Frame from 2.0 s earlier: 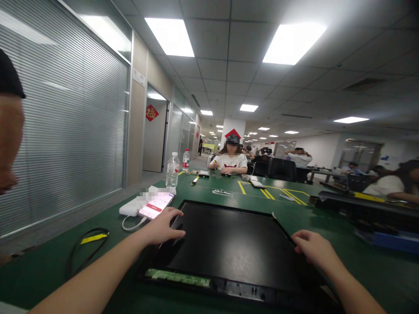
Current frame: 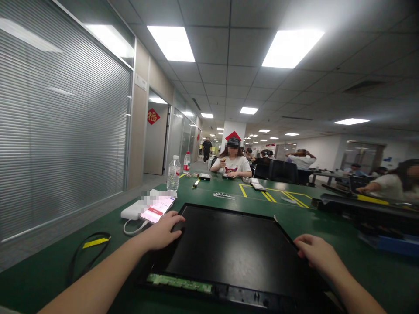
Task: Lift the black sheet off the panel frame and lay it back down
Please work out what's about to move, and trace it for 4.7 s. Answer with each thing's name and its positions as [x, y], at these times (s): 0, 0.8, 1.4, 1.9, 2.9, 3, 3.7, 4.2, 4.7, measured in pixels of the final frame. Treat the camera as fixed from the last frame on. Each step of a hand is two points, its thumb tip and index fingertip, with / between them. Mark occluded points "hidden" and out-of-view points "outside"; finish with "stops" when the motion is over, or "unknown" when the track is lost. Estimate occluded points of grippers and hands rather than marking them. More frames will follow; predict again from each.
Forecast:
black sheet: [231, 243] [231, 243] [235, 236] [233, 236] [233, 237] [233, 237] [233, 238] [235, 232] [234, 230]
black panel frame with green circuit board: [232, 292] [232, 292] [238, 282] [237, 281] [234, 296] stops
left hand: [181, 232]/[185, 222] [170, 230]/[183, 217] [179, 216]/[181, 206] [184, 212]/[180, 206] [181, 223]/[184, 217] [179, 223]/[184, 218] [188, 221]/[185, 220] [190, 216]/[189, 210] [187, 213]/[185, 206]

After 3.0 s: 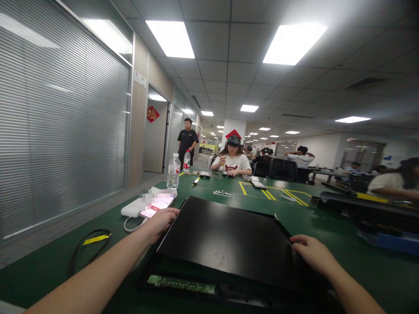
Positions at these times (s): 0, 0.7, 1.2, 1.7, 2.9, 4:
black sheet: [234, 235] [234, 235] [235, 229] [235, 227] [250, 221] [328, 230]
left hand: [179, 221]/[184, 215] [188, 218]/[185, 217] [190, 213]/[189, 207] [187, 210]/[185, 203] [175, 204]/[178, 206] [181, 226]/[184, 220]
right hand: [295, 244]/[290, 242] [294, 243]/[289, 241] [296, 238]/[294, 242] [297, 234]/[294, 237] [312, 231]/[309, 223] [348, 239]/[370, 248]

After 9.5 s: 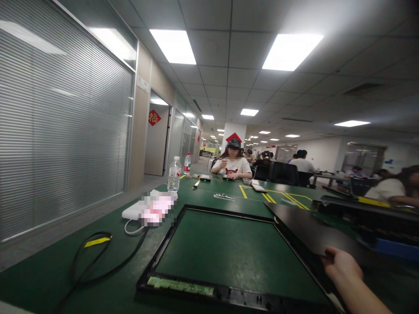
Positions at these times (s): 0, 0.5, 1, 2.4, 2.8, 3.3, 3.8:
black sheet: [314, 230] [323, 208] [252, 203] [239, 209] [239, 213] [233, 219] [224, 224]
right hand: [324, 250]/[334, 248] [335, 226]/[346, 225] [311, 222]/[304, 212] [294, 224]/[287, 221] [292, 230]/[286, 226] [294, 243]/[283, 231] [289, 237]/[288, 232]

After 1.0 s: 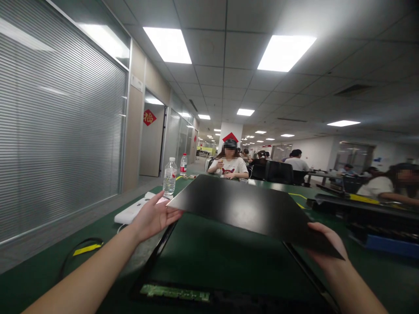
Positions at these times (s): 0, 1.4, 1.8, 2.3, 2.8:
black sheet: [247, 206] [233, 214] [234, 218] [228, 225] [218, 229]
left hand: [169, 193]/[181, 199] [180, 203]/[182, 201] [179, 208]/[180, 205] [175, 217]/[179, 202] [173, 210]/[171, 205]
right hand: [306, 226]/[299, 215] [289, 228]/[282, 225] [287, 234]/[281, 230] [289, 248]/[279, 236] [284, 241]/[283, 235]

